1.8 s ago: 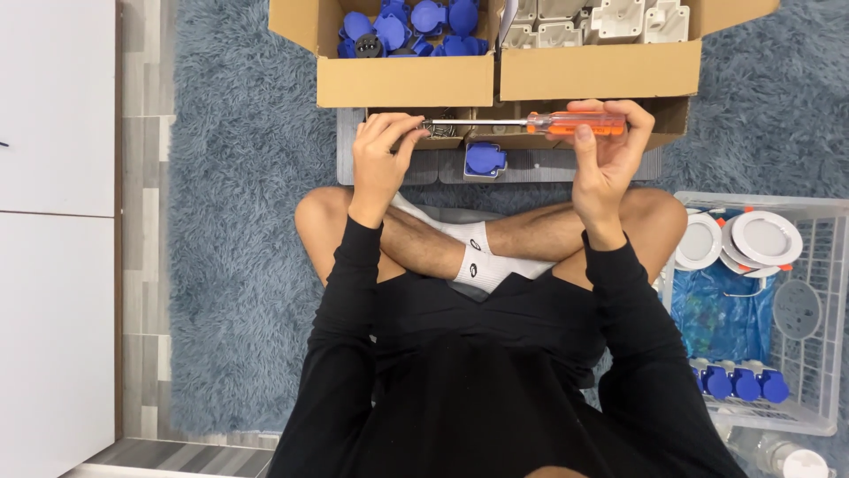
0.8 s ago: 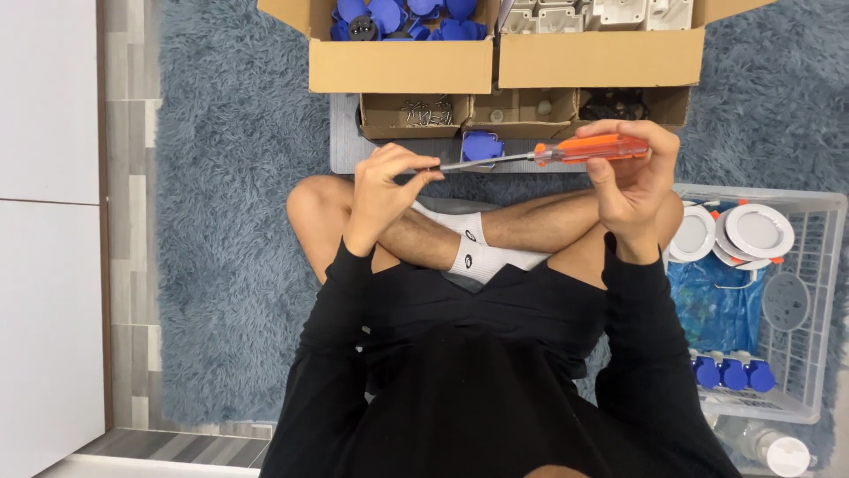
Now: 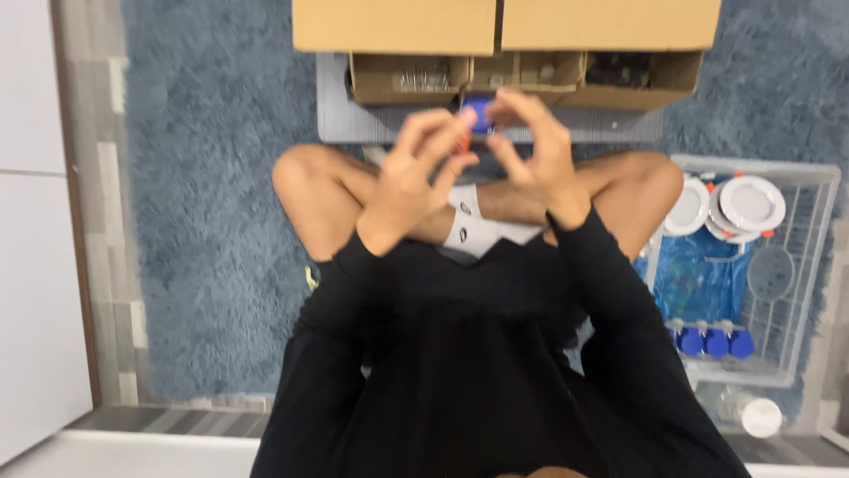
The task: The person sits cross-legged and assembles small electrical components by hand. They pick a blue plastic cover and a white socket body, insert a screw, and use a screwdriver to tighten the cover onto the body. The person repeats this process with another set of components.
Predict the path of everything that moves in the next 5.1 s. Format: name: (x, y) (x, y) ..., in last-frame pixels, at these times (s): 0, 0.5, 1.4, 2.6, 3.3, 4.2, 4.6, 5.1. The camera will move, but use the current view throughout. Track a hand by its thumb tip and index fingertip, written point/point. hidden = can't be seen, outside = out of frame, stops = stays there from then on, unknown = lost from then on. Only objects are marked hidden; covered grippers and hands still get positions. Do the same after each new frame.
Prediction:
orange-handled screwdriver: (463, 138) (422, 92) (469, 72) (469, 77) (468, 82) (470, 83) (467, 89) (465, 82)
left hand: (474, 153)/(473, 116) (446, 97)/(410, 63) (498, 88)/(496, 43) (476, 89)/(490, 42) (493, 102)/(489, 48) (468, 89)/(487, 50) (467, 87)/(489, 51) (483, 98)/(490, 46)
right hand: (488, 132)/(497, 90) (480, 134)/(485, 107) (477, 135)/(483, 109) stops

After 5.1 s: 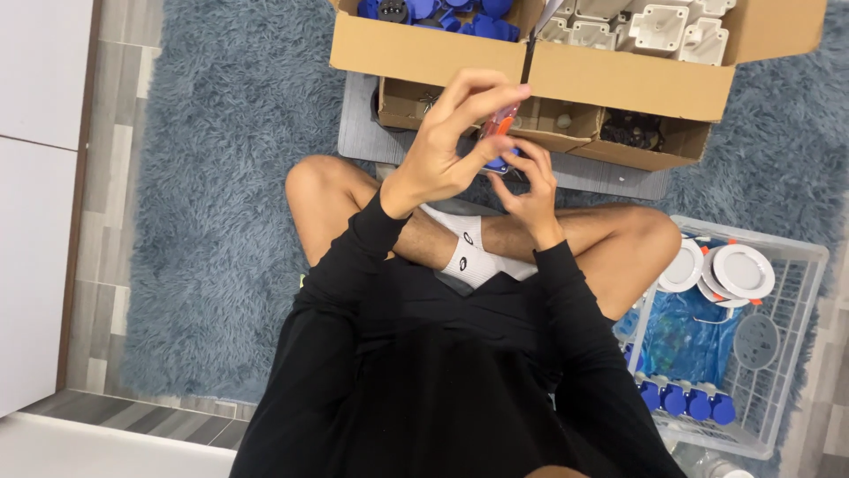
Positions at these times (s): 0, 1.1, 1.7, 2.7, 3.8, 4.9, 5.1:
orange-handled screwdriver: (499, 125) (499, 125) (502, 122) (504, 123) (414, 77) (372, 74) (372, 80)
left hand: (512, 140)/(526, 97) (511, 141)/(524, 99) (498, 125)/(521, 95) (504, 131)/(525, 100) (427, 84)/(404, 46) (378, 78)/(318, 47) (369, 81)/(300, 50)
right hand: (492, 175)/(504, 155) (492, 175)/(503, 155) (493, 174)/(503, 153) (492, 174)/(502, 153) (494, 170)/(502, 150) (498, 163)/(507, 143) (487, 136)/(497, 111)

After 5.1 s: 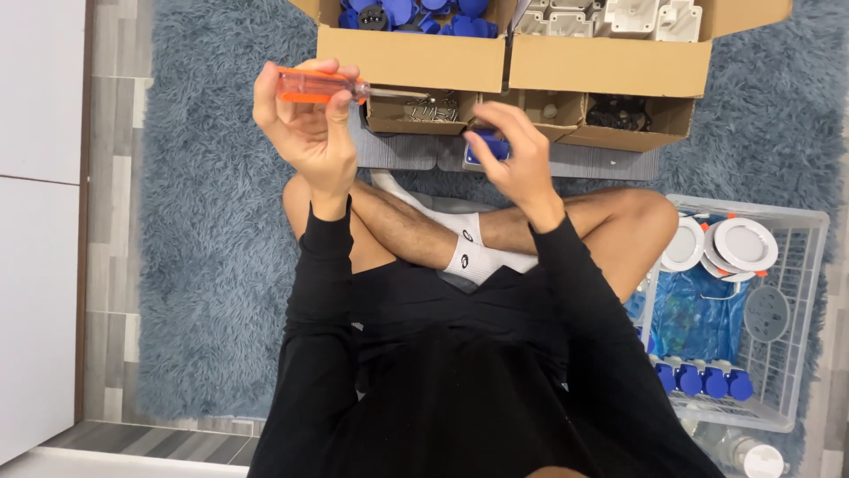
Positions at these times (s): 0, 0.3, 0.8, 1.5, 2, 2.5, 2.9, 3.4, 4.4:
orange-handled screwdriver: (348, 90) (353, 91) (336, 90) (363, 105) (369, 110) (365, 113) (363, 109) (339, 104) (461, 100)
small metal screw: hidden hidden hidden (467, 117) (474, 130) (475, 126) (479, 131) (455, 122) (471, 127)
left hand: (346, 92)/(273, 68) (350, 93)/(276, 69) (328, 92)/(249, 72) (349, 106)/(270, 79) (352, 111)/(272, 84) (345, 114)/(263, 89) (343, 107)/(261, 80) (324, 101)/(234, 81) (461, 89)/(453, 81)
right hand: (470, 136)/(477, 110) (436, 105)/(432, 83) (437, 100)/(432, 89) (469, 128)/(480, 114) (482, 127)/(493, 117) (481, 133)/(493, 118) (478, 141)/(495, 132) (483, 155)/(489, 139) (474, 166)/(479, 170)

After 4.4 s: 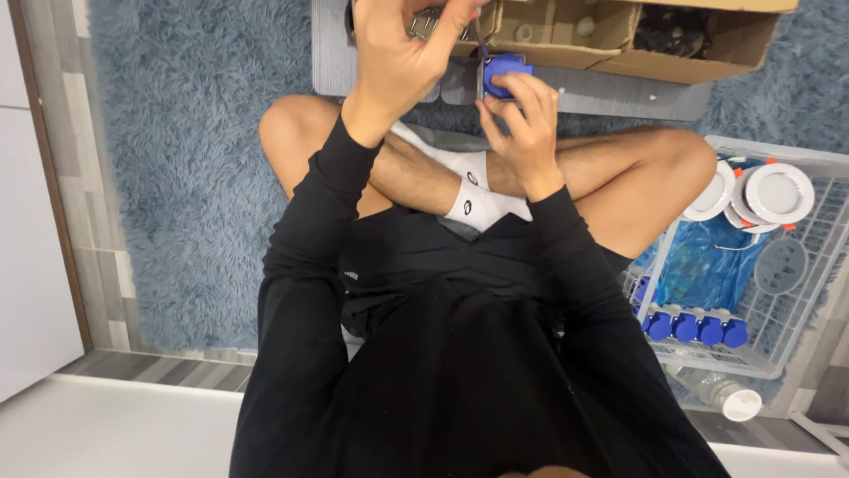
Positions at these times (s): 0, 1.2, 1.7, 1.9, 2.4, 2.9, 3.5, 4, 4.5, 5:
orange-handled screwdriver: (475, 19) outside outside outside outside outside outside outside stops
left hand: (476, 1)/outside outside outside outside outside outside outside outside outside outside

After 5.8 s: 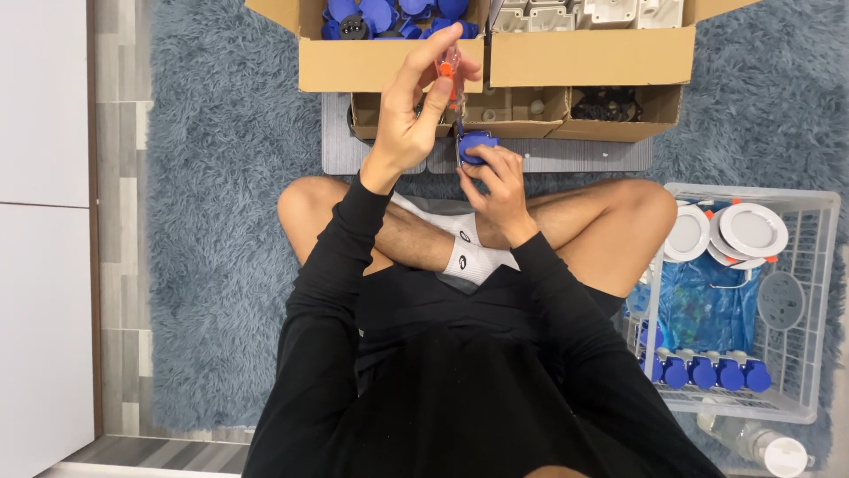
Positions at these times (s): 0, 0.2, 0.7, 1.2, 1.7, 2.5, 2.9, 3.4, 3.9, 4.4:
orange-handled screwdriver: (454, 85) (452, 82) (451, 79) (456, 87) (454, 79) (454, 84) (452, 84) (453, 82) (432, 82) (462, 264)
left hand: (455, 83)/(457, 34) (478, 93)/(459, 38) (467, 88)/(459, 38) (450, 82)/(455, 34) (465, 87)/(460, 37) (450, 78)/(455, 34) (445, 78)/(450, 33) (452, 83)/(450, 32) (451, 97)/(424, 32) (468, 276)/(480, 257)
right hand: (463, 170)/(467, 174) (463, 170)/(467, 174) (463, 170)/(467, 173) (463, 169)/(467, 173) (465, 168)/(469, 174) (464, 169)/(469, 174) (464, 169)/(468, 174) (464, 168)/(467, 173) (465, 170)/(469, 173) (461, 167)/(495, 138)

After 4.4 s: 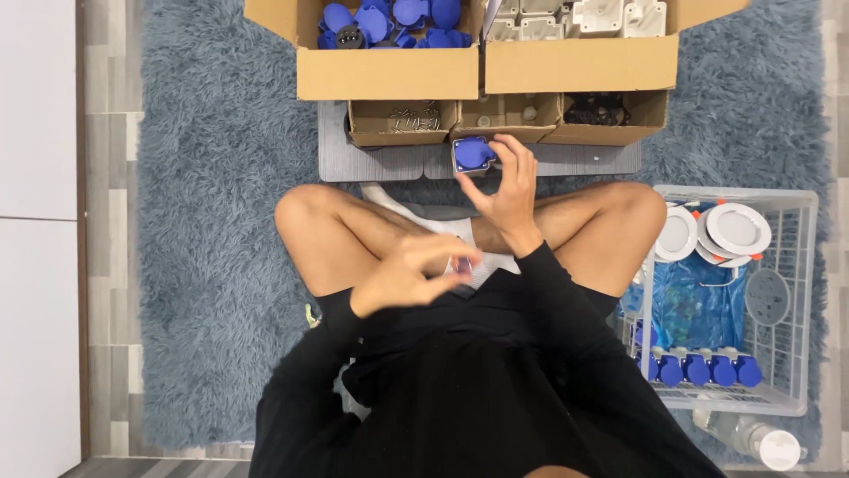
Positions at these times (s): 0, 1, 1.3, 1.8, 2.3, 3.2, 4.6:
orange-handled screwdriver: (462, 267) (442, 341) (442, 341) (442, 341) (442, 341) (442, 341) hidden
white socket body with blue cover: (472, 155) (480, 255) (458, 287) (459, 338) (459, 355) (469, 349) (463, 293)
left hand: (468, 277)/(480, 258) (442, 270)/(453, 251) (447, 284)/(453, 252) (451, 350)/(467, 308) (451, 359)/(475, 329) (461, 356)/(481, 317) (463, 322)/(453, 267)
right hand: (456, 172)/(489, 143) (477, 276)/(494, 229) (456, 316)/(466, 268) (414, 217)/(445, 207) (418, 255)/(467, 241) (476, 299)/(466, 305) (462, 317)/(479, 264)

